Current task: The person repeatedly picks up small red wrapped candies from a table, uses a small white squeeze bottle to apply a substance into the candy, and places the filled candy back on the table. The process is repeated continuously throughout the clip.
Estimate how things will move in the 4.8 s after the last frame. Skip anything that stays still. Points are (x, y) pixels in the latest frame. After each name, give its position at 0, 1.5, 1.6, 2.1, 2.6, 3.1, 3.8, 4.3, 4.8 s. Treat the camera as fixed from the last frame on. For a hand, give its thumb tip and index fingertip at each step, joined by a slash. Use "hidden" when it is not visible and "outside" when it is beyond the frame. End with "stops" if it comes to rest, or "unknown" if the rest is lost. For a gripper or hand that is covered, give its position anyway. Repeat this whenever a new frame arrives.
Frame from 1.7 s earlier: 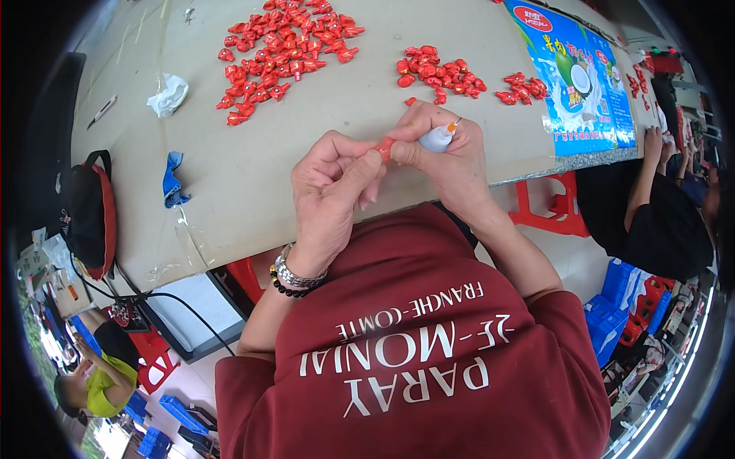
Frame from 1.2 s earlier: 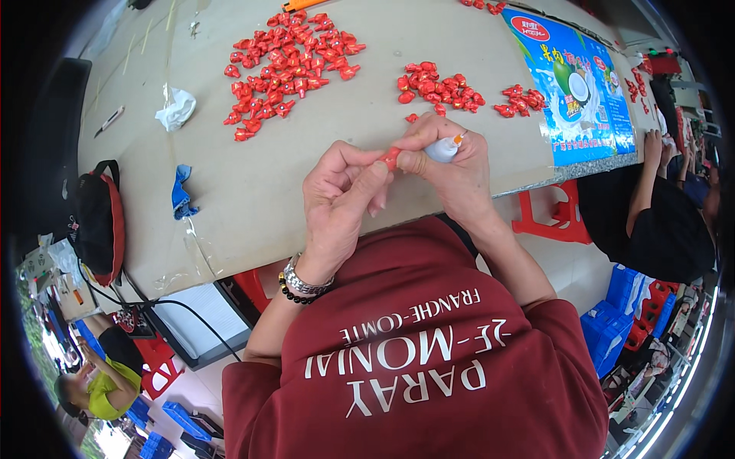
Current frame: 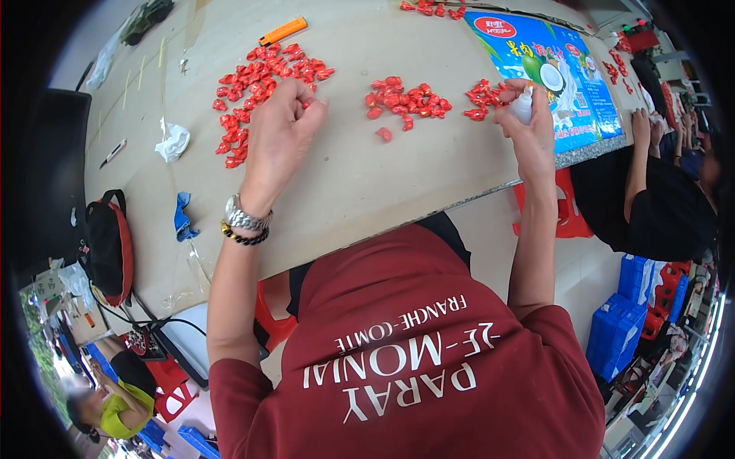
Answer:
small white squeeze bottle: (523, 107) (399, 163) (399, 162) (401, 161) (401, 164) (400, 167) (401, 166) (399, 161) (453, 117)
red cone-shaped candy-like piece: hidden (329, 166) (330, 166) (326, 167) (322, 164) (320, 166) (315, 167) (318, 168) (302, 169)
left hand: (323, 105)/(313, 108) (307, 165)/(332, 162) (308, 165)/(332, 162) (309, 169)/(325, 164) (309, 169)/(317, 157) (308, 173)/(311, 155) (307, 175)/(304, 154) (308, 174)/(311, 159) (284, 172)/(301, 159)
right hand: (497, 106)/(507, 87) (402, 173)/(398, 153) unknown

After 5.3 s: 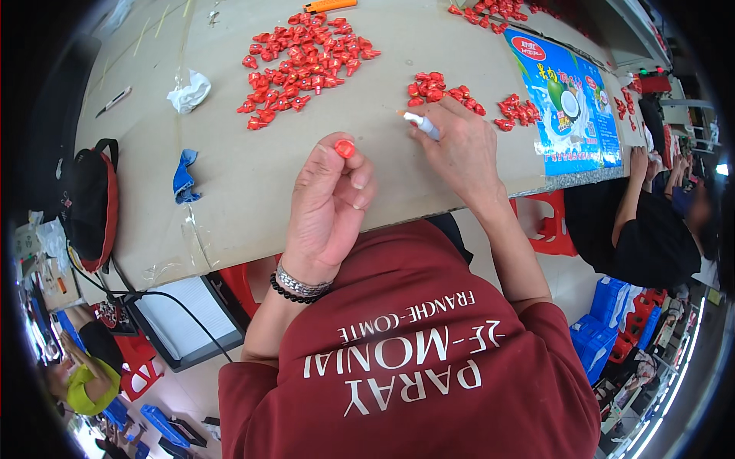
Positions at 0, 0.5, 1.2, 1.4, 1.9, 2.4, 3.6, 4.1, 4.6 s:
small white squeeze bottle: (427, 127) (464, 130) (452, 155) (448, 159) (442, 165) (441, 171) (425, 164) (426, 165) (441, 150)
red cone-shaped candy-like piece: (345, 148) (364, 144) (381, 149) (382, 150) (382, 156) stops
small round red candy-like piece: (425, 128) (425, 132) (397, 145) (392, 148) (391, 155) (394, 159) (391, 158) (392, 159) (397, 154)
left hand: (321, 144)/(350, 140) (347, 146)/(366, 141) (365, 150)/(379, 145) (366, 148)/(379, 148) (371, 158)/(377, 158) (376, 159)/(380, 160) (374, 155)/(376, 161) (376, 158)/(376, 165) (385, 168)/(380, 144)
right hand: (425, 130)/(423, 115) (424, 139)/(427, 125) (400, 157)/(410, 143) (396, 160)/(409, 144) (394, 168)/(406, 156) (393, 173)/(407, 159) (388, 166)/(398, 157) (389, 167)/(401, 158) (403, 155)/(406, 156)

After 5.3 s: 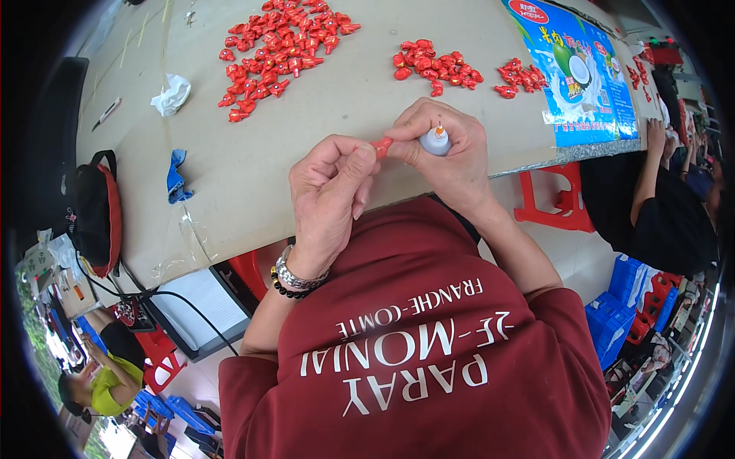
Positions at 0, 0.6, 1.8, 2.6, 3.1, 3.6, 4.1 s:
small white squeeze bottle: (435, 140) (513, 107) (571, 96) (458, 116) (439, 130) stops
red cone-shaped candy-like piece: (380, 149) (450, 98) (507, 94) hidden hidden hidden hidden
small round red candy-like piece: (387, 142) (467, 97) (520, 97) hidden hidden hidden hidden
red cone-shaped candy-like piece: hidden hidden (261, 121) (342, 122) (352, 127) (355, 129) (349, 128)
left hand: (362, 148)/(372, 154) (345, 143)/(326, 132) (268, 114)/(260, 105) (344, 128)/(350, 115) (347, 128)/(355, 119) (349, 130)/(360, 121) (346, 129)/(348, 119)
right hand: (388, 146)/(396, 139) (473, 96)/(474, 89) (556, 88)/(570, 71) (454, 134)/(467, 106) (449, 142)/(441, 123) (443, 142)/(439, 124) (440, 143)/(442, 125)

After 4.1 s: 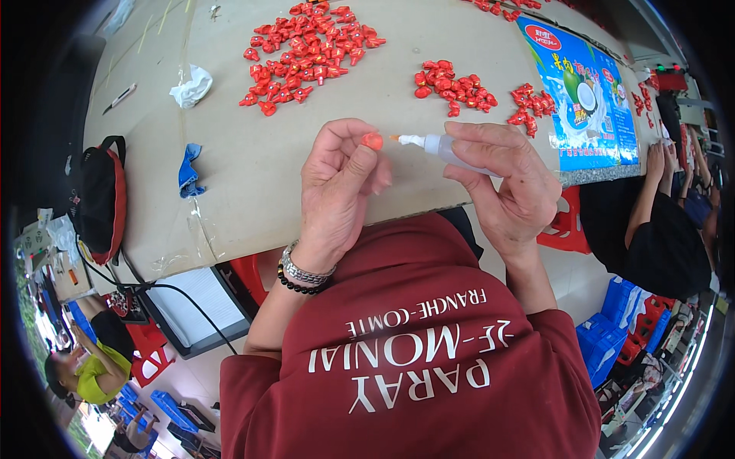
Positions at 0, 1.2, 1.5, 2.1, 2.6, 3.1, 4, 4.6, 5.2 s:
small white squeeze bottle: (458, 151) (456, 158) (454, 158) (456, 157) (448, 152) (507, 105) (434, 122) (443, 131) (466, 149)
red cone-shaped candy-like piece: (372, 141) (366, 141) (368, 142) (368, 141) (369, 141) (364, 141) (347, 150) (330, 148) (363, 153)
small round red candy-like piece: (423, 92) (423, 92) (423, 92) (423, 92) (423, 92) (423, 92) (419, 115) (417, 130) (409, 139)
left hand: (370, 141)/(372, 132) (365, 141)/(364, 125) (368, 142)/(366, 126) (366, 143)/(366, 131) (367, 146)/(371, 135) (360, 143)/(368, 136) (342, 155)/(350, 144) (325, 152)/(333, 140) (354, 155)/(363, 148)
right hand: (457, 162)/(462, 147) (457, 170)/(462, 153) (455, 170)/(461, 154) (457, 167)/(463, 151) (449, 162)/(454, 146) (483, 124)/(496, 78) (441, 117)/(435, 113) (431, 130)/(433, 118) (418, 147)/(423, 135)

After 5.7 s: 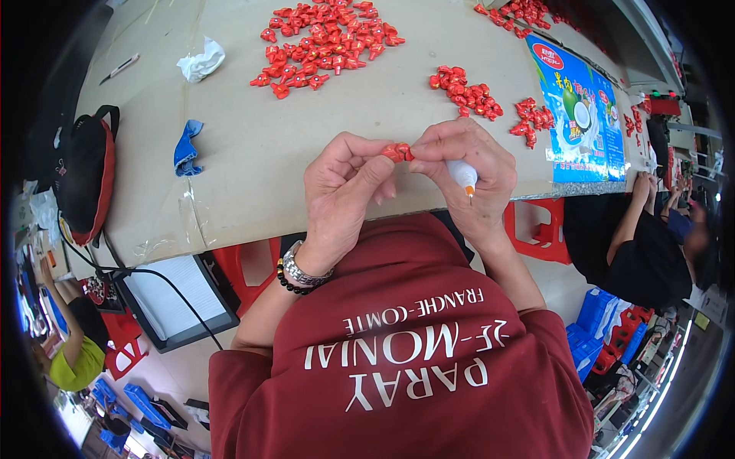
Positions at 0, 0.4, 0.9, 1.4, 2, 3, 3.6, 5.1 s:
small white squeeze bottle: (462, 174) (461, 168) (455, 171) (455, 170) (458, 155) (466, 166) (466, 163) (531, 152)
red cone-shaped candy-like piece: (390, 153) (394, 155) (398, 160) (399, 158) (395, 147) (406, 162) (406, 150) (486, 127)
small round red candy-like piece: (404, 151) (408, 156) (409, 161) (410, 159) (407, 149) (420, 159) (420, 149) (503, 128)
left hand: (385, 159)/(387, 151) (388, 162)/(389, 154) (393, 165)/(396, 159) (394, 162)/(398, 159) (383, 144)/(388, 144) (402, 170)/(406, 161) (393, 160)/(397, 145) (381, 143)/(373, 123)
right hand: (418, 160)/(422, 150) (408, 169)/(420, 151) (406, 175)/(418, 159) (404, 172)/(421, 159) (412, 158)/(416, 138) (416, 163)/(426, 153) (417, 158)/(424, 142) (499, 139)/(505, 131)

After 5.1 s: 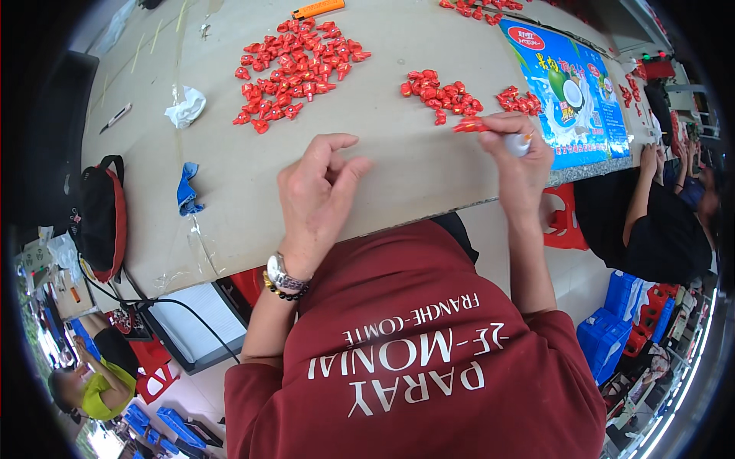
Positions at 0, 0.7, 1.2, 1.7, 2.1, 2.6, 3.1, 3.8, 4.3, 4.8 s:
small white squeeze bottle: (517, 143) (544, 136) (511, 134) (464, 152) (447, 160) (447, 161) (448, 163) (443, 170) (441, 173) (444, 167)
red cone-shaped candy-like piece: (465, 126) (501, 124) hidden hidden hidden hidden hidden hidden hidden hidden
small round red candy-like piece: (479, 125) (517, 119) hidden hidden hidden hidden hidden hidden hidden hidden
red cone-shaped candy-like piece: hidden hidden (364, 86) (356, 152) (363, 154) (364, 157) (358, 156) (354, 159) (356, 161) (351, 156)
left hand: (361, 161)/(349, 142) (353, 75)/(331, 77) (367, 93)/(361, 86) (349, 159)/(358, 145) (357, 160)/(368, 147) (357, 161)/(364, 149) (353, 160)/(354, 147) (351, 159)/(352, 148) (351, 159)/(354, 150) (348, 159)/(345, 144)
right hand: (481, 136)/(485, 126) (522, 128)/(527, 114) (492, 139)/(506, 115) (459, 164)/(468, 142) (450, 168)/(452, 152) (450, 170)/(453, 153) (450, 171)/(451, 155) (450, 177)/(450, 162) (447, 179)/(446, 166) (449, 175)/(449, 160)

